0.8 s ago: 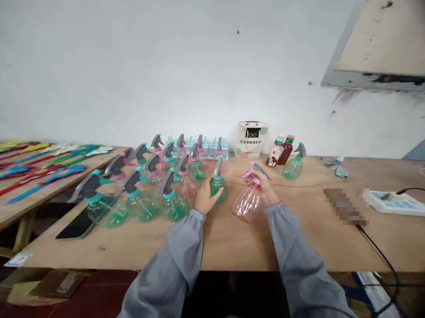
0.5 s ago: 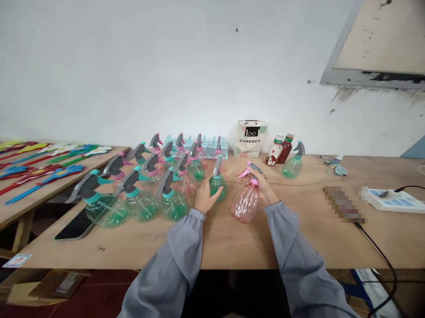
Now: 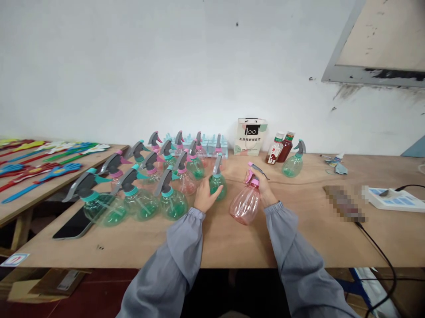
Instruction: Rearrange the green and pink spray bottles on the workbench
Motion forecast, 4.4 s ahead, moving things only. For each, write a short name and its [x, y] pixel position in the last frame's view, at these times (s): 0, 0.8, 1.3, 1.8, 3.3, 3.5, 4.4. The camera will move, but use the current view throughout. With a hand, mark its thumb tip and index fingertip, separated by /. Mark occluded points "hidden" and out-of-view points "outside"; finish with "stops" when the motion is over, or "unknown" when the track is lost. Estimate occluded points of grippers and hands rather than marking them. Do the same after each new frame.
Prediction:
pink spray bottle: [246, 198] [276, 189] [316, 186] [313, 181] [307, 175] stops
green spray bottle with teal collar: [217, 182] [217, 182] [218, 181] [218, 182] [246, 201] [250, 202] [250, 195]
pink spray bottle: [218, 149] [218, 149] [218, 149] [218, 149] [218, 149] [218, 149] [232, 175]
right hand: [249, 166]/[248, 175] [273, 166]/[272, 165] [312, 168]/[318, 167] [303, 186]/[317, 181] [237, 188]/[243, 171] [244, 186]/[244, 175] [250, 167]/[247, 168]

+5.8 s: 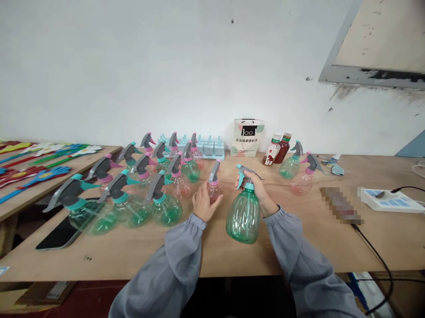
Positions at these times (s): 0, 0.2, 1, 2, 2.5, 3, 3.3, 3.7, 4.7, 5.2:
green spray bottle with teal collar: [244, 212] [239, 210] hidden [325, 199] stops
pink spray bottle: [213, 187] [213, 187] [214, 188] [225, 192] [235, 197] [246, 202] [246, 203] [246, 201] [242, 208] [288, 215]
green spray bottle with teal collar: [166, 206] [166, 206] [166, 206] [166, 206] [166, 206] [166, 206] [169, 203] [180, 201] stops
left hand: [220, 195]/[207, 180] [220, 195]/[207, 180] [220, 196]/[208, 180] [228, 203]/[219, 184] [226, 219]/[217, 193] [171, 211]/[145, 204] [181, 209]/[156, 198] [191, 210]/[170, 196] [191, 211]/[175, 198] [190, 210]/[174, 197]

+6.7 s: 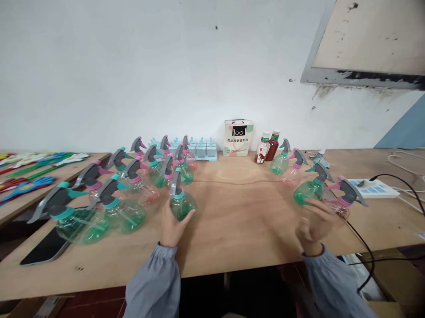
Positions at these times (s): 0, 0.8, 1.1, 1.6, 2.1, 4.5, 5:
green spray bottle with teal collar: [181, 201] [232, 197] [230, 196] [231, 200] [232, 202] [266, 163] [262, 162]
pink spray bottle: [170, 178] [169, 182] [191, 184] [197, 184] [196, 185] [199, 185] [203, 189]
left hand: [194, 209]/[175, 196] [183, 183]/[160, 172] [199, 191]/[188, 178] [204, 193]/[194, 179] [205, 192]/[195, 179] [205, 195]/[196, 180] [216, 199]/[200, 186]
right hand: [286, 210]/[286, 203] [227, 175]/[224, 171] [236, 163]/[228, 170] [230, 164]/[227, 173] [229, 168]/[224, 176] [261, 163]/[271, 160] [226, 184]/[234, 170]

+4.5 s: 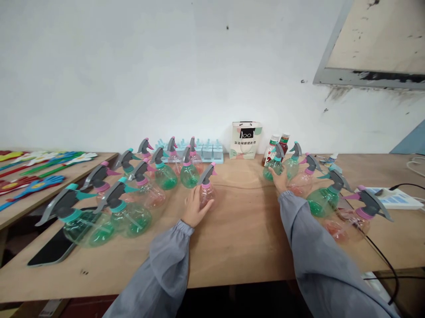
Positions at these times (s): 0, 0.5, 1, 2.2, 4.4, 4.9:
pink spray bottle: [207, 190] [212, 195] hidden [239, 208] [285, 190] [285, 186]
green spray bottle with pink collar: [189, 172] [189, 172] [188, 173] [201, 195] stops
left hand: [211, 199]/[202, 183] [223, 204]/[206, 190] [200, 182]/[186, 172] [206, 200]/[195, 188] stops
right hand: [269, 167]/[280, 164] [234, 189]/[242, 174] unknown

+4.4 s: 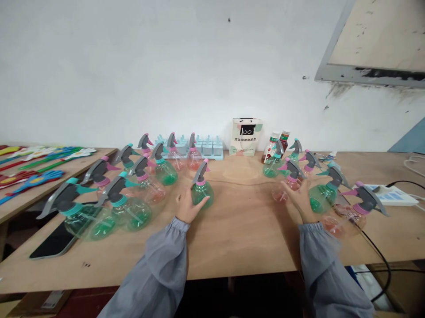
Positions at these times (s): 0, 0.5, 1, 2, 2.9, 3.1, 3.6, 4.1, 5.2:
pink spray bottle: [284, 187] [284, 183] [285, 179] stops
green spray bottle with pink collar: [202, 190] [202, 190] [207, 193] [235, 203] [235, 195] [235, 199] [233, 201] [232, 197] [302, 204]
pink spray bottle: [194, 156] [194, 156] [194, 156] hidden [202, 191] stops

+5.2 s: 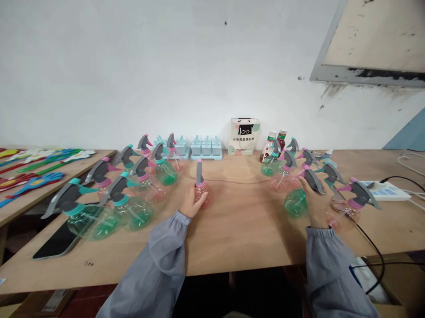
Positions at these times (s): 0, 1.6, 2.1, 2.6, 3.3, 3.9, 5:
pink spray bottle: [202, 191] [230, 204] [237, 201] [239, 203] [236, 205] [232, 203] [301, 217]
green spray bottle with teal collar: [131, 208] [131, 208] [143, 206] [200, 188] stops
left hand: [205, 192]/[201, 182] [214, 204]/[211, 189] [152, 196]/[138, 197] [208, 184]/[199, 174] stops
right hand: [300, 176]/[306, 179] [223, 186]/[225, 171] [234, 182]/[230, 170] [237, 181]/[227, 174] [234, 183]/[222, 176] [234, 182]/[228, 176] [309, 190]/[314, 199]

